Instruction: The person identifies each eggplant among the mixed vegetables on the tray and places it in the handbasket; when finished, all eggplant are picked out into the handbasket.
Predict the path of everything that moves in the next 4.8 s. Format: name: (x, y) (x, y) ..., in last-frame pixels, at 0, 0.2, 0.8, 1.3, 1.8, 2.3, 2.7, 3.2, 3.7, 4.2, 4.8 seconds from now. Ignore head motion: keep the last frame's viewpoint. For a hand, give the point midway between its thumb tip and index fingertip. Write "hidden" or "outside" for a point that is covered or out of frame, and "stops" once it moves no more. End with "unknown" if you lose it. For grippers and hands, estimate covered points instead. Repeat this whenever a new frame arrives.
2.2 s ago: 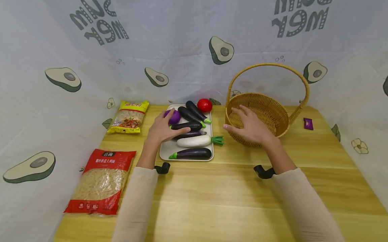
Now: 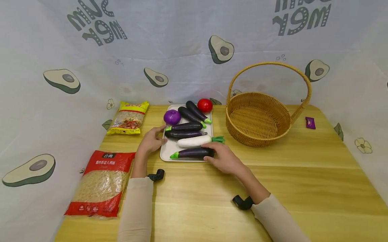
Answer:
dark purple eggplant with green stem: (193, 153) (196, 151) (218, 131) (249, 115) (255, 110) stops
right hand: (209, 152) (213, 150) (237, 133) (267, 116) (274, 111) (273, 111) (272, 109) (263, 114) (231, 124) (211, 131) (207, 133)

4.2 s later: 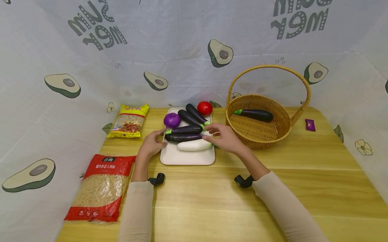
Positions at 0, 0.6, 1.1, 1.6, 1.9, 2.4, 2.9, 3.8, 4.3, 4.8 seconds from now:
long purple eggplant with dark stem: (185, 137) (185, 137) (185, 137) (185, 138) (185, 138) (187, 136) (203, 130) (249, 117) stops
right hand: (211, 134) (207, 136) (203, 137) (202, 138) (200, 138) (204, 135) (222, 130) (269, 118) stops

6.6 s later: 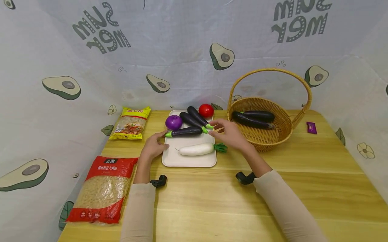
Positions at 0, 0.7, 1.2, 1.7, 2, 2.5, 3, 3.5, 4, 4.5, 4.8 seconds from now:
dark purple eggplant with green stem: (186, 132) (186, 132) (186, 132) (186, 135) (187, 135) (194, 133) (216, 125) (242, 122) (254, 123) (253, 129) (253, 130)
right hand: (217, 129) (207, 129) (203, 130) (200, 134) (201, 134) (210, 131) (232, 125) (259, 123) (272, 124) (269, 128) (268, 130)

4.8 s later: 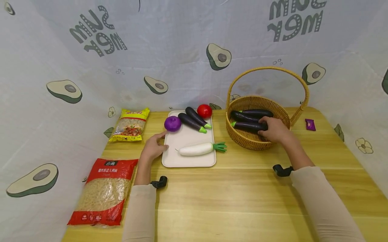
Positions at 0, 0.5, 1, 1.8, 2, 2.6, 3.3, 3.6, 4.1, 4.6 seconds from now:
dark purple eggplant with green stem: (190, 122) (190, 122) (190, 122) (190, 122) (190, 122) (190, 122) (190, 122) (189, 122) (191, 121) (198, 121)
right hand: (267, 127) (266, 123) (252, 121) (218, 125) (213, 126) (208, 127) (203, 127) (203, 128) (207, 127) (216, 126)

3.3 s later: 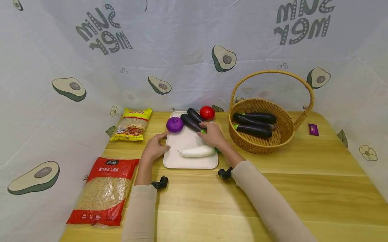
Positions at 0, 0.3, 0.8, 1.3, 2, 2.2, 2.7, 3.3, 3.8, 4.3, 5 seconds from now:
dark purple eggplant with green stem: (192, 123) (192, 123) (194, 122) (201, 122) (235, 122) (243, 123) (255, 131) (257, 137) stops
right hand: (205, 129) (205, 130) (209, 129) (219, 128) (256, 128) (264, 129) (276, 135) (273, 139) (269, 135) (253, 129) (221, 127)

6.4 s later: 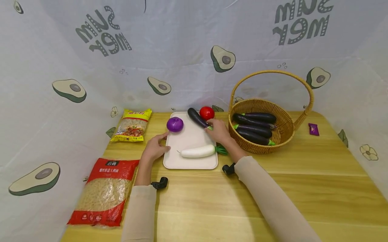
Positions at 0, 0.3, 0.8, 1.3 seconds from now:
dark purple eggplant with green stem: (198, 118) (198, 120) (198, 120) (212, 116)
right hand: (212, 125) (213, 126) (214, 125) (232, 123)

